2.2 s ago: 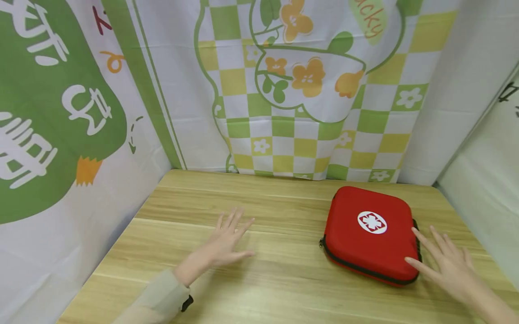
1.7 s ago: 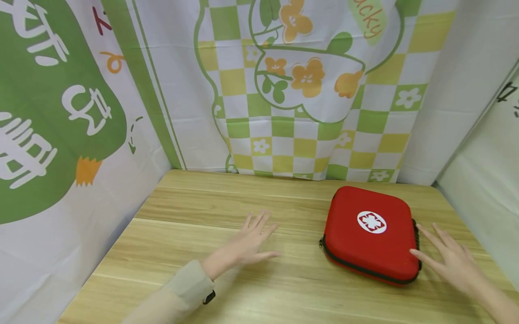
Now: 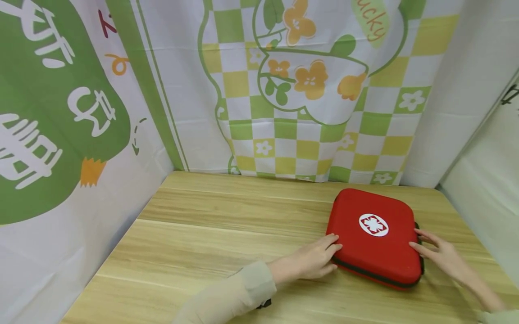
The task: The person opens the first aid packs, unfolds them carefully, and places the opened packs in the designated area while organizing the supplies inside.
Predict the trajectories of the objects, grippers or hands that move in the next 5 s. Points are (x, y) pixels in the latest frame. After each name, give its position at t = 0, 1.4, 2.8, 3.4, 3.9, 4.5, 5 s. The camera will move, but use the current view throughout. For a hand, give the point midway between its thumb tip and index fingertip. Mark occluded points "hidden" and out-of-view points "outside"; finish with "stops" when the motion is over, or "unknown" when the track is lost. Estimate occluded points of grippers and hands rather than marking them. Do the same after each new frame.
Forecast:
red zippered first aid case: (374, 235) (336, 236) (320, 236) (311, 242) stops
left hand: (341, 254) (300, 232) (283, 221) (273, 221) (266, 214) stops
right hand: (414, 236) (361, 262) (330, 262) (311, 269) (322, 263) (335, 259) (336, 258)

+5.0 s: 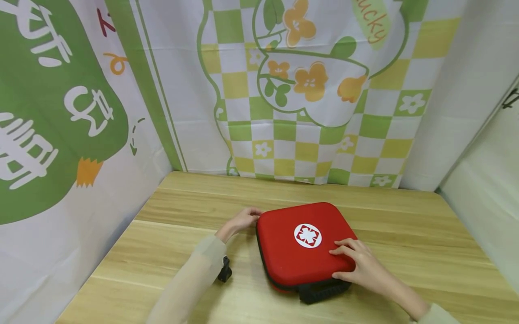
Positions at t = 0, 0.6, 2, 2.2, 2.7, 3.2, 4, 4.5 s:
red zippered first aid case: (309, 245) (309, 245) (303, 239) (303, 237) (300, 232) (298, 229) (296, 231) (295, 234)
left hand: (267, 215) (264, 214) (254, 241) (256, 245) (255, 253) (268, 263) (256, 249) (249, 237)
right hand: (334, 261) (331, 263) (322, 258) (320, 255) (315, 250) (311, 248) (311, 258) (304, 270)

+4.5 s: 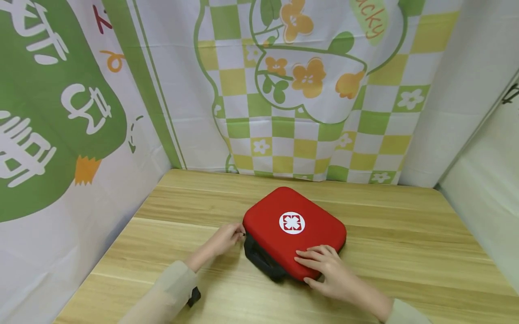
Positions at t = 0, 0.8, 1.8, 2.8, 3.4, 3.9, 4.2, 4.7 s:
left hand: (247, 234) (250, 222) (251, 233) (261, 262) (270, 279) (272, 277) (263, 269) (251, 250)
right hand: (302, 267) (295, 269) (306, 263) (300, 262) (294, 260) (297, 257) (307, 245) (309, 253)

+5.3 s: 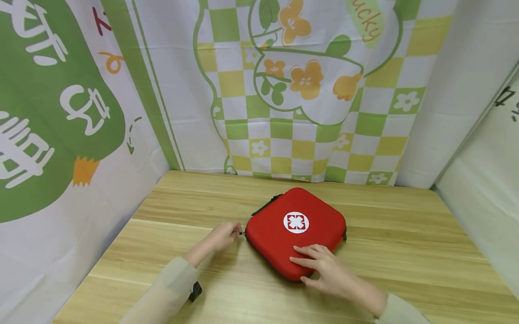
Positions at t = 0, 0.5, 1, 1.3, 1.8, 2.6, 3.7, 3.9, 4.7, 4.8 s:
left hand: (243, 232) (244, 224) (245, 221) (246, 221) (246, 230) (261, 268) (284, 276) (283, 277) (264, 221) (262, 216)
right hand: (299, 267) (294, 266) (294, 263) (299, 258) (298, 255) (292, 250) (292, 250) (297, 251) (332, 243) (336, 241)

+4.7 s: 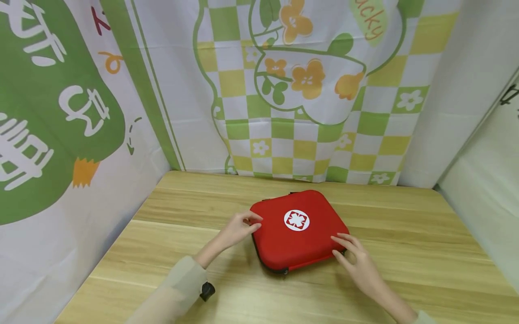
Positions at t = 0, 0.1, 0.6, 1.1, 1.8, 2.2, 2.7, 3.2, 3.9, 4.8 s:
red zippered first aid case: (298, 230) (298, 230) (299, 231) (297, 229) (292, 231) (289, 233) (288, 231) (292, 227) (302, 235) (318, 248)
left hand: (265, 222) (263, 217) (261, 205) (261, 210) (258, 221) (256, 225) (253, 221) (262, 214) (308, 234) (265, 216)
right hand: (335, 244) (338, 243) (342, 245) (337, 240) (332, 228) (329, 225) (328, 223) (333, 227) (351, 207) (396, 224)

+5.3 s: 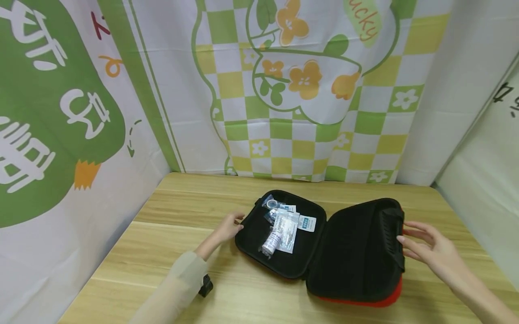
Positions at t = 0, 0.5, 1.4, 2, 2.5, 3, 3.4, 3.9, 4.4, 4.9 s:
red zippered first aid case: (319, 248) (312, 246) (297, 247) (290, 252) stops
left hand: (249, 218) (241, 224) (219, 239) (213, 244) stops
right hand: (405, 230) (398, 231) (380, 237) (375, 247) (376, 246) (362, 230) (324, 230) (282, 239) (258, 248) (248, 256)

